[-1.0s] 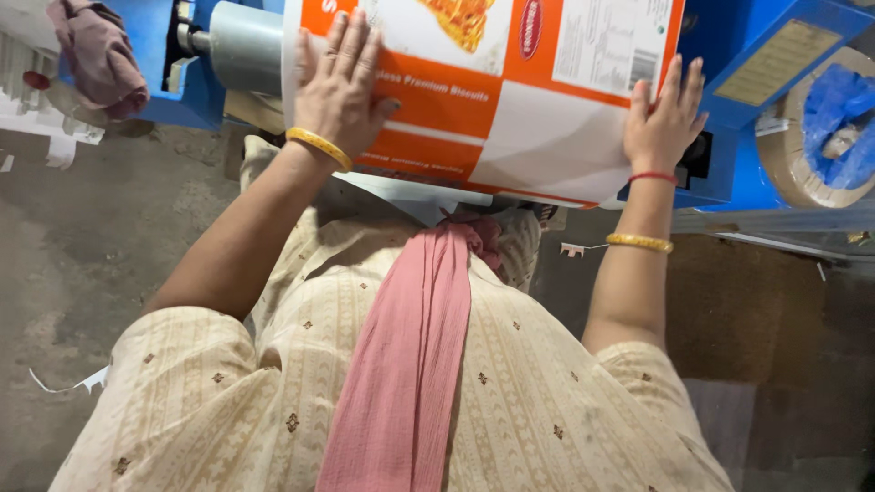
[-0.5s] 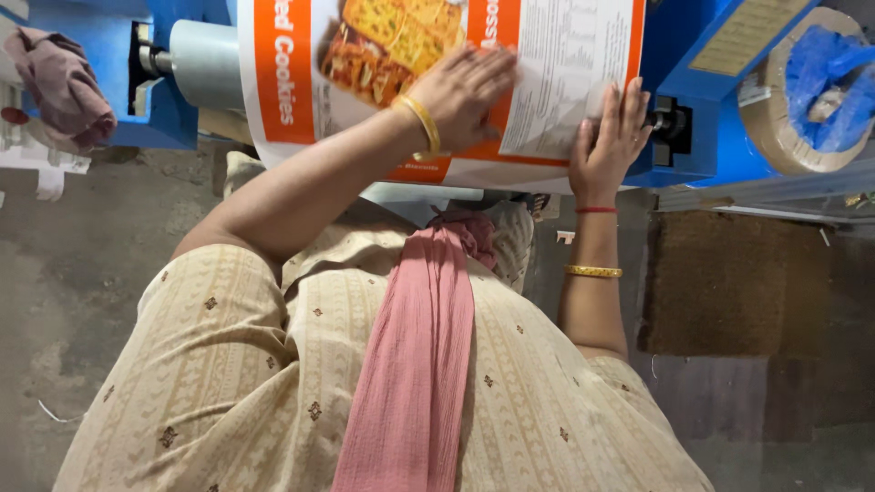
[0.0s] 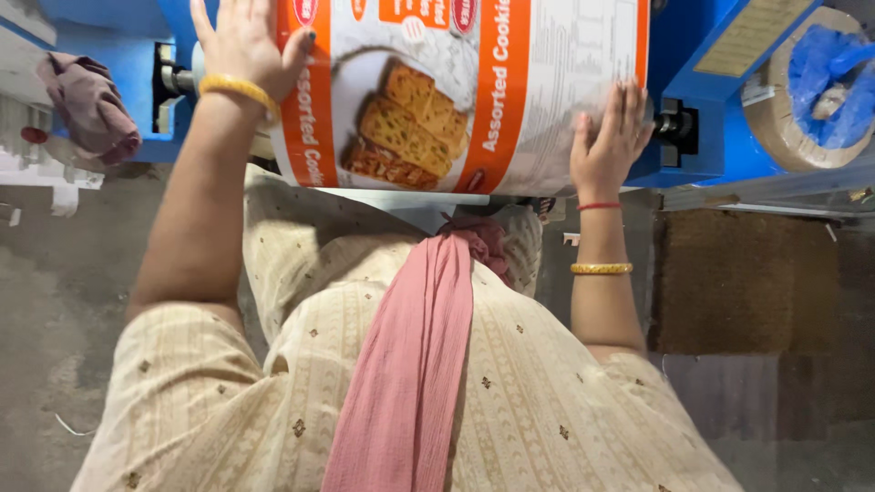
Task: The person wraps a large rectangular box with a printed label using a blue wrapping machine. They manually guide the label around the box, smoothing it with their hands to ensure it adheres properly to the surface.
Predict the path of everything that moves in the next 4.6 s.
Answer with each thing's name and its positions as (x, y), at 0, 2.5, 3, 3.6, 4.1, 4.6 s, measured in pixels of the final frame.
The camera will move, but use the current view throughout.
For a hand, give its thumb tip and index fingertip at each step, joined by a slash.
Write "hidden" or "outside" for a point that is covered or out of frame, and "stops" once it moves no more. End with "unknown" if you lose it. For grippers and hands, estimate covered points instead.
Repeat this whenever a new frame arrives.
orange and white printed cookie label sheet: (451, 93) (444, 103) (451, 67) (446, 64) (440, 76) (447, 78)
right hand: (582, 115)/(615, 81) (495, 104)/(529, 59) (405, 25)/outside (598, 59)/(641, 31) (580, 132)/(631, 94) (575, 110)/(620, 74)

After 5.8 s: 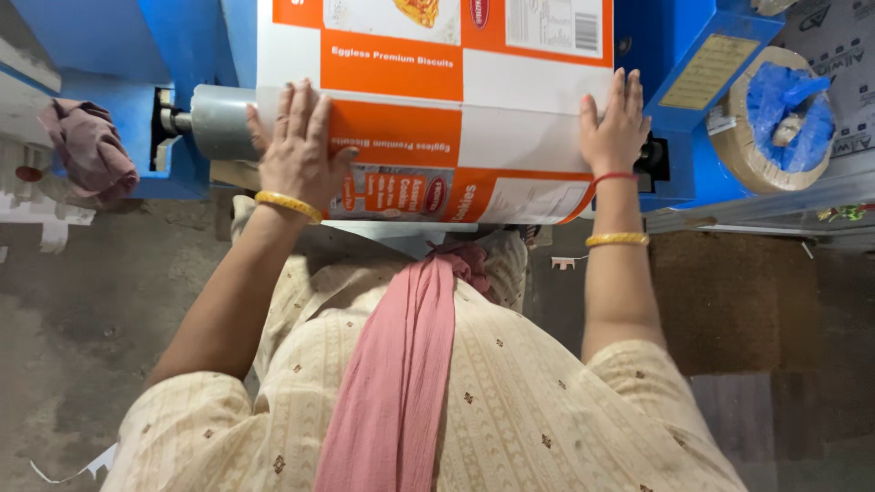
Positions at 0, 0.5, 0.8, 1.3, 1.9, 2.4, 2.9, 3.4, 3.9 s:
orange and white printed cookie label sheet: (435, 109) (435, 104) (443, 107) (454, 112) (436, 100) (432, 111) (431, 107) (443, 106) (446, 107)
left hand: (356, 151)/(328, 94) (480, 193)/(490, 142) (408, 101)/(404, 59) (326, 131)/(300, 89) (313, 164)/(292, 124) (345, 165)/(330, 112) (476, 166)/(482, 114) (332, 40)/outside (329, 126)/(298, 79)
right hand: (586, 98)/(617, 68) (574, 169)/(595, 141) (567, 183)/(593, 161) (464, 146)/(475, 107) (395, 57)/(408, 11) (547, 68)/(571, 39) (574, 91)/(603, 59) (565, 98)/(592, 61) (349, 120)/(359, 63)

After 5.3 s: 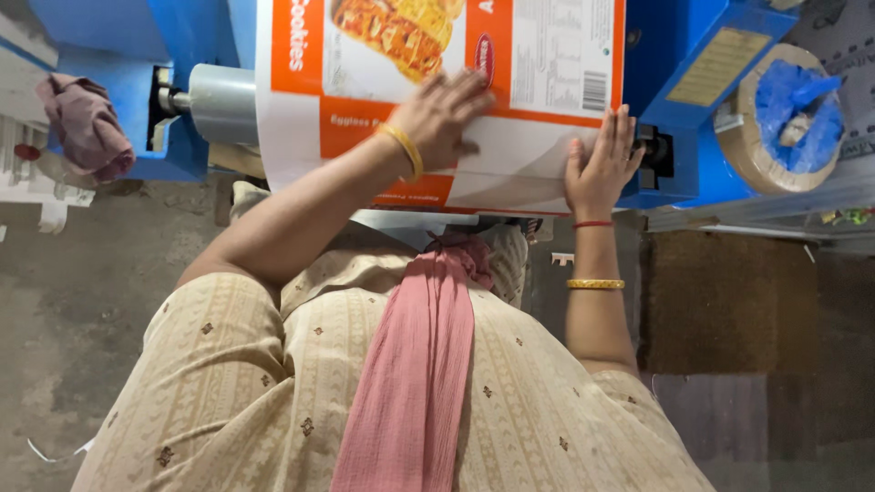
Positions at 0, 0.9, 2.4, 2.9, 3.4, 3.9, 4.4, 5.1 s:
orange and white printed cookie label sheet: (440, 104) (444, 104) (458, 64) (463, 85) (456, 88) (458, 79) (460, 78) (484, 134)
left hand: (477, 153)/(489, 93) (323, 135)/(291, 80) (363, 168)/(353, 123) (362, 187)/(348, 142) (360, 186)/(348, 142) (446, 183)/(450, 132) (508, 109)/(507, 53) (354, 93)/(324, 38)
right hand: (576, 142)/(610, 110) (391, 164)/(404, 104) (533, 155)/(569, 121) (434, 110)/(460, 56) (454, 27)/outside (605, 76)/(639, 43) (594, 159)/(634, 127) (490, 138)/(515, 92)

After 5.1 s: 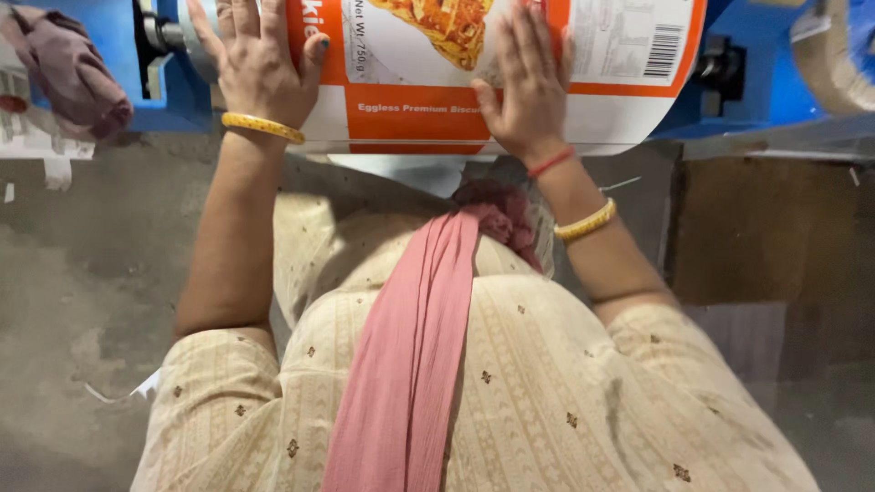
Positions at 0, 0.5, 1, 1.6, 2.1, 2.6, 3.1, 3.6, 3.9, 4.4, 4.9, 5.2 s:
orange and white printed cookie label sheet: (472, 75) (480, 58) (469, 46) (444, 37) (450, 29) (456, 21) (451, 18) (451, 18) (454, 20) (466, 21) (452, 15) (444, 13)
left hand: (318, 39)/outside (321, 119)/(289, 75) (327, 119)/(299, 70) (475, 84)/(476, 21) outside (324, 65)/outside (323, 106)/(280, 43) (468, 115)/(481, 43) (452, 30)/outside outside (318, 121)/(278, 62) (306, 118)/(279, 77)
right hand: (479, 79)/(505, 20) outside unknown

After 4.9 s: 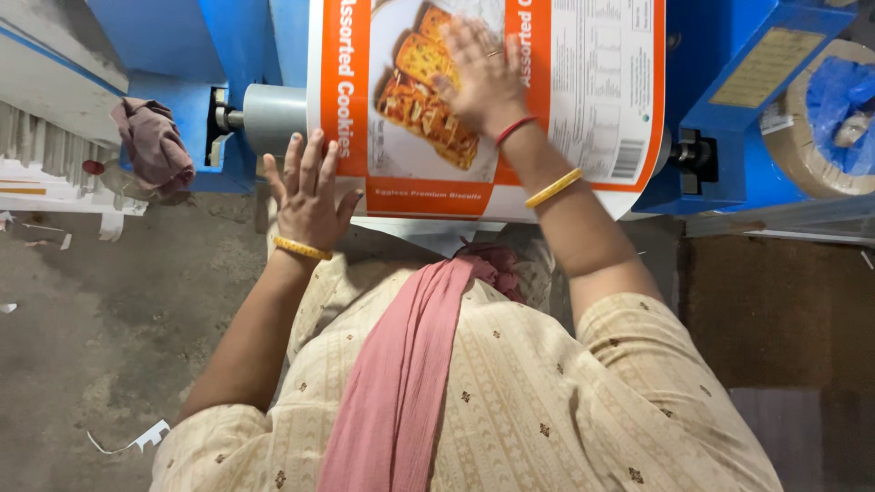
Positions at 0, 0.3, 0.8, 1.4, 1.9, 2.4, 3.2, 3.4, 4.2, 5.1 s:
orange and white printed cookie label sheet: (485, 109) (478, 107) (472, 100) (482, 102) (488, 107) (479, 122) (468, 110) (470, 110) (476, 110) (463, 100)
left hand: (361, 191)/(334, 143) (352, 189)/(334, 155) (483, 198)/(490, 154) (391, 55)/(373, 6) (365, 136)/(340, 76) (350, 184)/(336, 159) (486, 170)/(499, 119) (457, 104)/(448, 41) (354, 161)/(330, 131) (438, 188)/(445, 160)
right hand: (434, 74)/(450, 28) (565, 45)/(593, 11) (626, 107)/(659, 79) (609, 159)/(639, 134) (414, 154)/(424, 93) (524, 55)/(547, 18) (623, 118)/(651, 114) (627, 142)/(651, 140) (387, 146)/(395, 83) (619, 96)/(650, 64)

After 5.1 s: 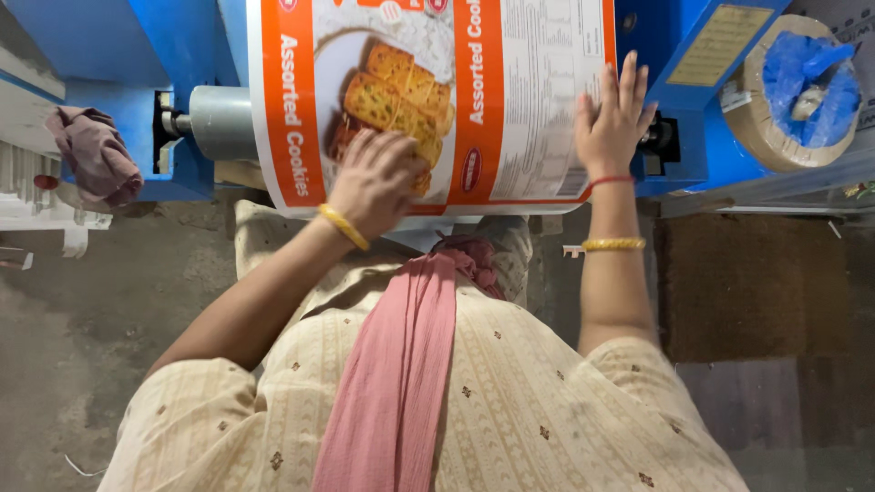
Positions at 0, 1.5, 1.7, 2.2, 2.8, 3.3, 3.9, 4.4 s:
orange and white printed cookie label sheet: (432, 107) (436, 102) (437, 100) (425, 98) (436, 86) (441, 90) (440, 123) (424, 112)
left hand: (412, 193)/(417, 165) (307, 174)/(288, 163) (317, 171)/(306, 159) (438, 203)/(446, 160) (322, 109)/(297, 60) (324, 191)/(309, 154) (323, 211)/(315, 187) (436, 221)/(444, 187)
right hand: (580, 98)/(606, 67) (444, 84)/(455, 43) (517, 67)/(533, 35) (539, 123)/(567, 93) (531, 167)/(570, 128) (365, 194)/(361, 134) (515, 63)/(538, 25) (564, 112)/(580, 76)

